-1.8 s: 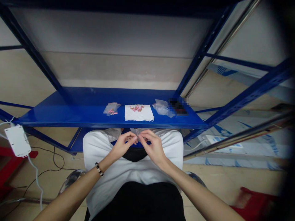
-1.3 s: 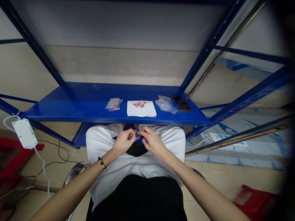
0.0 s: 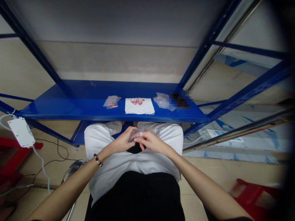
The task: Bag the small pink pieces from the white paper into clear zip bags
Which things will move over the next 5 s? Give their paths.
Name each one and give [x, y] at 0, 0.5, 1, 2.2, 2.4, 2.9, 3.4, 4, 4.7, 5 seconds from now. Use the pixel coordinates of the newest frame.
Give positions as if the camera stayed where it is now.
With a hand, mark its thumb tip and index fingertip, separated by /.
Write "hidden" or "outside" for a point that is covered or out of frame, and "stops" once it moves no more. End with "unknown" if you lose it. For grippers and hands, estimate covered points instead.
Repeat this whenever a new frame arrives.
clear zip bag: [135, 136] [134, 137] [134, 136] [129, 133] [127, 131] [125, 131] [125, 131] [125, 132] [125, 134] [129, 134]
small pink piece: hidden hidden hidden hidden hidden hidden [146, 96] [150, 97] [137, 123] [137, 129]
left hand: [135, 141]/[140, 130] [136, 145]/[140, 133] [140, 140]/[144, 133] [131, 127]/[137, 124] [129, 125]/[136, 122] [128, 124]/[134, 121] [128, 124]/[134, 121] [128, 124]/[135, 121] [129, 127]/[136, 123] [134, 132]/[139, 126]
right hand: [135, 139]/[133, 142] [134, 142]/[134, 148] [138, 135]/[135, 139] [147, 98]/[144, 98] [146, 98]/[144, 99] [147, 98]/[145, 99] [150, 96]/[147, 96] [151, 97]/[149, 97] [138, 121]/[139, 119] [139, 129]/[140, 127]

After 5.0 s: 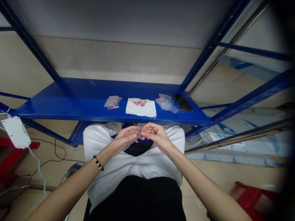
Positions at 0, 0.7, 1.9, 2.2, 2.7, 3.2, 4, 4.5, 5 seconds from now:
clear zip bag: [131, 138] [133, 136] [127, 131] [126, 131] [127, 132] [128, 137] [133, 138] [127, 135] [125, 132]
small pink piece: hidden hidden [143, 101] [143, 99] [141, 97] [135, 132] hidden hidden hidden
left hand: [137, 135]/[142, 129] [134, 130]/[143, 129] [129, 125]/[137, 121] [129, 125]/[137, 121] [128, 127]/[137, 122] [135, 133]/[141, 134] [136, 130]/[141, 134] [128, 120]/[138, 123] [123, 118]/[135, 121]
right hand: [142, 133]/[143, 130] [147, 126]/[142, 125] [144, 100]/[143, 101] [143, 99]/[143, 100] [142, 96]/[141, 96] [138, 131]/[137, 132] [139, 132]/[137, 133] [147, 100]/[145, 100] [146, 101]/[145, 101]

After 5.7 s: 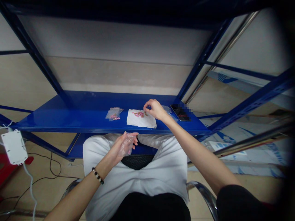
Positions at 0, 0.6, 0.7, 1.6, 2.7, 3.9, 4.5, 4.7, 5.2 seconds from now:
clear zip bag: [127, 145] [133, 151] [133, 152] [132, 145] [127, 145] [130, 145] stops
small pink piece: [145, 112] [137, 140] [137, 140] hidden hidden hidden hidden hidden hidden
left hand: [127, 131]/[137, 134] [136, 140]/[143, 150] [136, 139]/[143, 150] [135, 139]/[141, 138] [124, 130]/[135, 132] [130, 134]/[140, 136] stops
right hand: [146, 109]/[144, 110] [139, 142]/[138, 143] [140, 141]/[138, 144] [145, 114]/[144, 114] [148, 112]/[146, 112] [147, 113]/[144, 113] [144, 111]/[143, 112] [144, 111]/[143, 112] [144, 109]/[143, 109]

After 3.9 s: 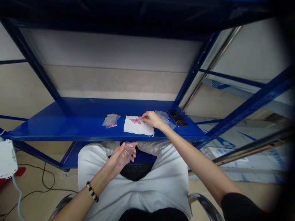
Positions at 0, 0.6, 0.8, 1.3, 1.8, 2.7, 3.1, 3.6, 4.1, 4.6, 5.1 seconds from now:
clear zip bag: [126, 155] [127, 154] [126, 154] [126, 155] [125, 154] [124, 153] [124, 153] [123, 153] [128, 160] [130, 164] [134, 158]
small pink piece: hidden [139, 118] [140, 118] [140, 117] [132, 137] hidden hidden hidden hidden hidden hidden
small pink piece: hidden hidden hidden hidden hidden hidden [144, 119] [145, 120] [133, 147] hidden hidden
left hand: [126, 142]/[136, 144] [126, 143]/[137, 145] [126, 143]/[136, 145] [125, 142]/[136, 144] [125, 142]/[135, 145] [121, 139]/[133, 141] [119, 138]/[131, 138] [120, 138]/[132, 139] [129, 146]/[139, 158] [131, 147]/[140, 163] [134, 150]/[137, 153]
right hand: [144, 119]/[141, 120] [141, 117]/[140, 118] [141, 117]/[140, 118] [141, 115]/[140, 115] [134, 135]/[133, 136] [145, 113]/[143, 115] [144, 120]/[144, 120] [146, 120]/[145, 120] [134, 150]/[135, 149] [138, 154]/[138, 156] [143, 152]/[139, 147]

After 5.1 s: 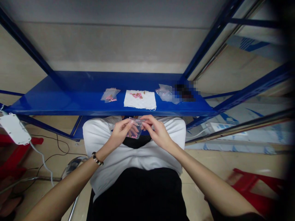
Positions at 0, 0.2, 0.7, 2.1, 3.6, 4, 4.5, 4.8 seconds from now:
clear zip bag: [135, 129] [136, 129] [136, 132] [137, 132] [144, 124] [118, 105] [113, 93] [111, 92]
left hand: [135, 122]/[138, 125] [135, 122]/[139, 126] [134, 122]/[134, 127] [134, 123]/[134, 126] [144, 130]/[145, 132] [121, 108]/[122, 109] [109, 90]/[110, 97] [107, 89]/[105, 85]
right hand: [144, 124]/[140, 120] [142, 123]/[142, 120] [140, 126]/[142, 128] [140, 124]/[144, 129] [150, 115]/[148, 116] [143, 121]/[143, 117] [143, 127]/[140, 127] [146, 126]/[142, 126]

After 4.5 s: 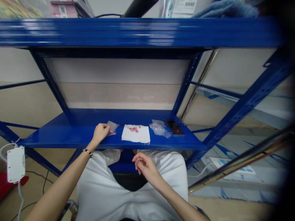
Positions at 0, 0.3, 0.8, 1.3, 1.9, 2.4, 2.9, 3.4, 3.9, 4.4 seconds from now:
clear zip bag: [160, 130] [160, 130] [160, 130] [157, 129] [155, 134] [134, 157] [131, 160] [130, 157] [133, 157] [134, 165]
left hand: [110, 126]/[109, 131] [108, 124]/[106, 121] [116, 143]/[119, 133] [126, 167]/[134, 156] [131, 163]/[134, 152] [130, 154]/[130, 158] [131, 162]/[128, 163] [127, 161]/[124, 164] [131, 166]/[130, 162] [133, 171]/[137, 157]
right hand: [136, 161]/[133, 161] [139, 160]/[135, 160] [167, 138]/[163, 134] [164, 135]/[162, 133] [158, 131]/[157, 132] [136, 156]/[135, 155] [131, 160]/[134, 162] [136, 161]/[136, 164] [137, 164]/[134, 149] [133, 168]/[131, 150]

